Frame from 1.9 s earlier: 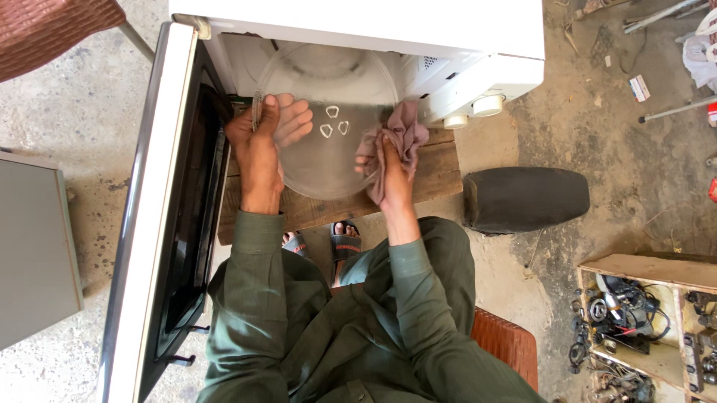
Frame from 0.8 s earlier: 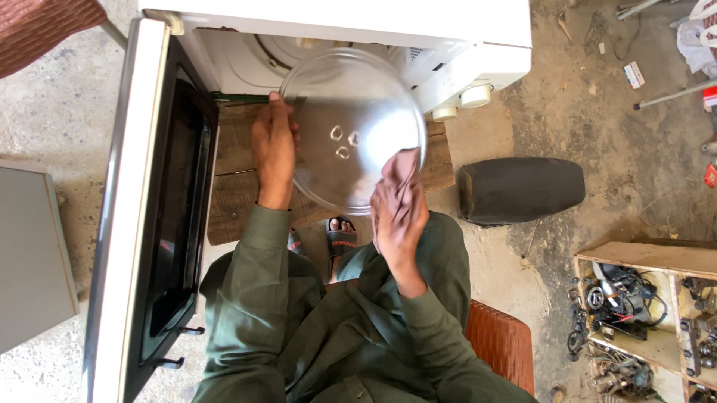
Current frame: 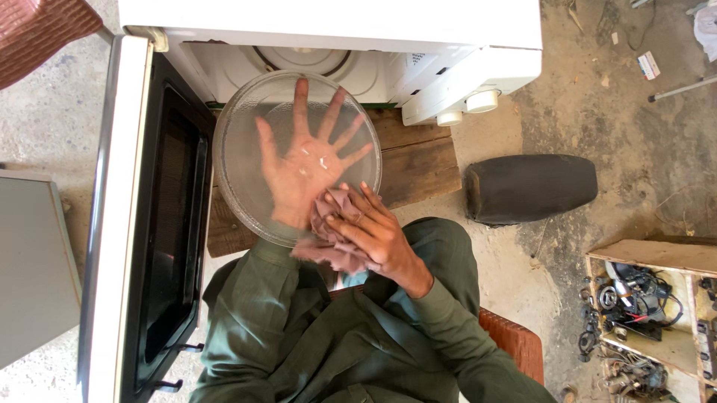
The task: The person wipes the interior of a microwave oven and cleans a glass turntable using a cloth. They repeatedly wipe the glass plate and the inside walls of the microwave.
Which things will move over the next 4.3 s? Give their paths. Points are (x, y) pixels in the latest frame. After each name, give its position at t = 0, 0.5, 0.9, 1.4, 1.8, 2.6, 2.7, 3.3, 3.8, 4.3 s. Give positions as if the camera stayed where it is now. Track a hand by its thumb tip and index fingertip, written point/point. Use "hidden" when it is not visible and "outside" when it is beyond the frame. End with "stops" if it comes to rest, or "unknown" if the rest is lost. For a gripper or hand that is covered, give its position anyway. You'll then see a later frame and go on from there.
round glass turntable plate: (298, 159) (317, 157) (329, 158) (319, 145) (318, 149) (315, 145) (314, 145) (295, 143) (317, 149) (303, 143)
dusty pink cloth: (334, 233) (295, 117) (346, 98) (273, 183) (290, 131) (265, 176) (275, 188) (340, 173) (339, 116) (354, 115)
left hand: (254, 122)/(304, 80) (278, 136)/(312, 103) (304, 123)/(350, 113) (282, 108)/(336, 82) (263, 141)/(269, 99) (273, 102)/(333, 76) (275, 100)/(332, 76) (256, 123)/(318, 56) (282, 111)/(340, 99) (253, 108)/(314, 66)
right hand: (330, 247)/(329, 214) (285, 152)/(298, 92) (351, 102)/(360, 78) (265, 221)/(231, 173) (285, 159)/(283, 107) (257, 220)/(228, 166) (270, 233)/(244, 180) (359, 195)/(320, 145) (328, 123)/(335, 68) (346, 130)/(378, 85)

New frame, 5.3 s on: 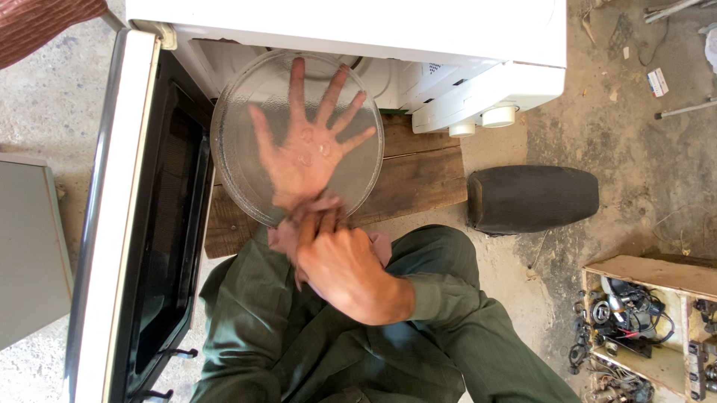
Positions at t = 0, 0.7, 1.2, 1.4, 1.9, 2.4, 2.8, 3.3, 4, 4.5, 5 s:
round glass turntable plate: (298, 141) (299, 140) (305, 139) (319, 144) (335, 155) (334, 158) (335, 155) (335, 158) (326, 154) (307, 145) (305, 140)
dusty pink cloth: (316, 229) (356, 163) (297, 228) (275, 215) (282, 143) (336, 109) (280, 187) (352, 112) (350, 105) (366, 142) (282, 212)
left hand: (246, 111)/(298, 63) (245, 105)/(303, 62) (258, 110)/(309, 68) (275, 108)/(330, 74) (264, 130)/(317, 78) (288, 120)/(338, 96) (297, 112)/(361, 87) (305, 115)/(357, 101) (293, 116)/(351, 101) (256, 107)/(313, 68) (255, 103)/(310, 62)
right hand: (312, 236)/(321, 205) (345, 189)/(367, 128) (283, 260)/(258, 231) (259, 251)/(234, 234) (285, 188)/(276, 133) (323, 133)/(333, 83) (272, 214)/(249, 192) (339, 125)/(349, 79) (334, 121)/(336, 80) (356, 180)/(367, 143) (273, 240)/(256, 206)

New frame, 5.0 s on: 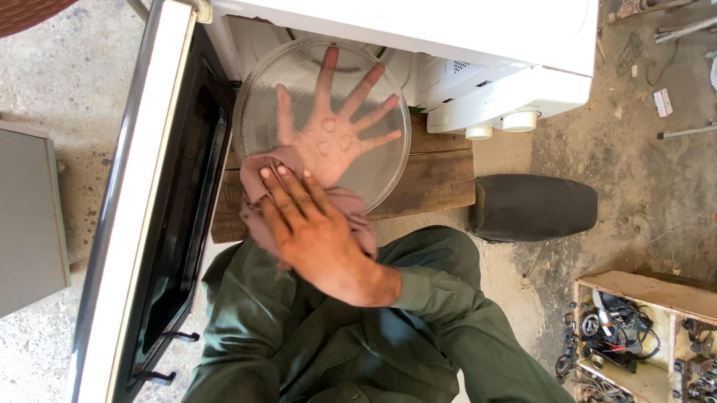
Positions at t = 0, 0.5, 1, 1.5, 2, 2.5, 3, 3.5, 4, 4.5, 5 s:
round glass turntable plate: (322, 131) (320, 133) (332, 137) (361, 161) (339, 134) (331, 130) (324, 130) (328, 131) (322, 129) (327, 123) (322, 116)
dusty pink cloth: (294, 201) (370, 150) (372, 98) (334, 113) (292, 189) (333, 195) (392, 163) (410, 137) (381, 195) (411, 143) (382, 180)
left hand: (275, 89)/(333, 52) (267, 92)/(330, 51) (287, 97)/(348, 72) (326, 117)/(389, 96) (309, 85)/(369, 65) (289, 87)/(351, 59) (274, 87)/(338, 49) (283, 89)/(346, 55) (275, 91)/(337, 54) (272, 94)/(332, 55) (266, 95)/(319, 50)
right hand: (283, 229)/(268, 194) (365, 173)/(374, 136) (362, 112)/(380, 62) (319, 154)/(305, 107) (276, 215)/(258, 198) (314, 230)/(304, 202) (388, 162)/(416, 130) (416, 104)/(404, 107) (400, 168)/(393, 157) (416, 118)/(412, 110) (398, 153)/(390, 143)

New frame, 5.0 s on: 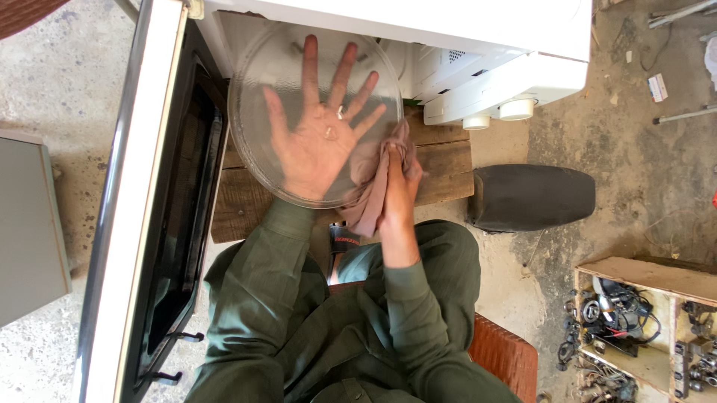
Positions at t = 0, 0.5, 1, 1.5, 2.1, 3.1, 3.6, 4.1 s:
dusty pink cloth: (379, 177) (408, 132) (392, 153) (404, 131) (412, 133) (419, 119) (382, 162) (396, 153)
left hand: (258, 95)/(310, 48) (267, 94)/(322, 53) (265, 96)/(319, 50) (261, 93)/(337, 51) (260, 92)/(336, 52) (271, 97)/(343, 58) (262, 97)/(318, 48) (264, 96)/(322, 49)
right hand: (394, 149)/(386, 140) (405, 100)/(402, 81) (401, 117)/(402, 98) (405, 101)/(398, 90) (409, 107)/(399, 105) (414, 84)/(406, 75) (393, 132)/(393, 114) (402, 116)/(402, 97)

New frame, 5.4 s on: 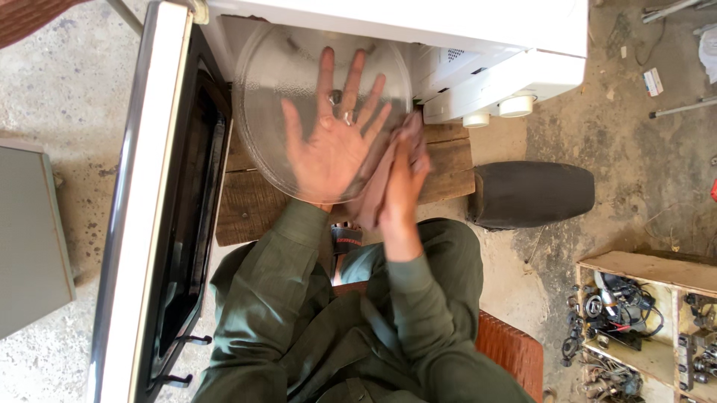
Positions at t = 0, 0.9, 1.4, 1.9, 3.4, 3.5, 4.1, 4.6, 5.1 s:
round glass turntable plate: (323, 111) (334, 118) (402, 204) (401, 161) (354, 133) (354, 132) (354, 140) (350, 136) (348, 131)
dusty pink cloth: (390, 170) (401, 169) (422, 242) (490, 205) (383, 108) (369, 107) (349, 189) (330, 122) (349, 76)
left hand: (279, 101)/(327, 54) (304, 107)/(333, 53) (336, 171)/(369, 153) (337, 124)/(360, 137) (290, 91)/(332, 106) (291, 94)/(330, 109) (297, 90)/(333, 107) (282, 91)/(324, 97) (304, 91)/(320, 85)
right hand: (404, 136)/(407, 117) (404, 134)/(402, 119) (416, 223)/(408, 193) (472, 191)/(474, 165) (338, 131)/(361, 87) (329, 143)/(348, 96) (334, 219)/(312, 188) (316, 145)/(314, 135) (351, 75)/(350, 65)

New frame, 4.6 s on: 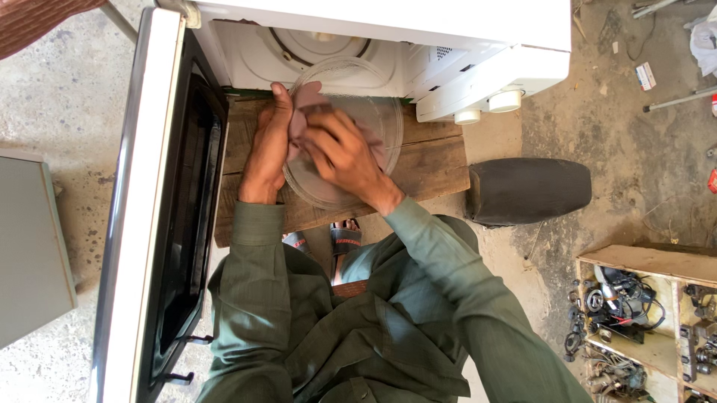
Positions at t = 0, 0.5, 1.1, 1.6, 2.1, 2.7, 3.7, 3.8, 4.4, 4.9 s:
dusty pink cloth: (323, 121) (340, 76) (392, 125) (375, 85) (390, 126) (386, 105) (389, 113) (391, 123) (376, 83) (348, 84)
left hand: (275, 92)/(316, 97) (296, 92)/(311, 86) (299, 91)/(315, 85) (303, 95)/(318, 93) (303, 94)/(316, 93) (303, 93)/(317, 93) (300, 90)/(314, 94) (300, 90)/(314, 94) (289, 87)/(313, 93) (253, 88)/(310, 88)
right hand: (309, 144)/(308, 134) (342, 75)/(340, 65) (395, 123)/(400, 115) (375, 88)/(372, 68) (397, 129)/(396, 111) (390, 107)/(387, 91) (392, 113)/(389, 97) (396, 124)/(395, 107) (369, 83)/(360, 70) (341, 94)/(334, 75)

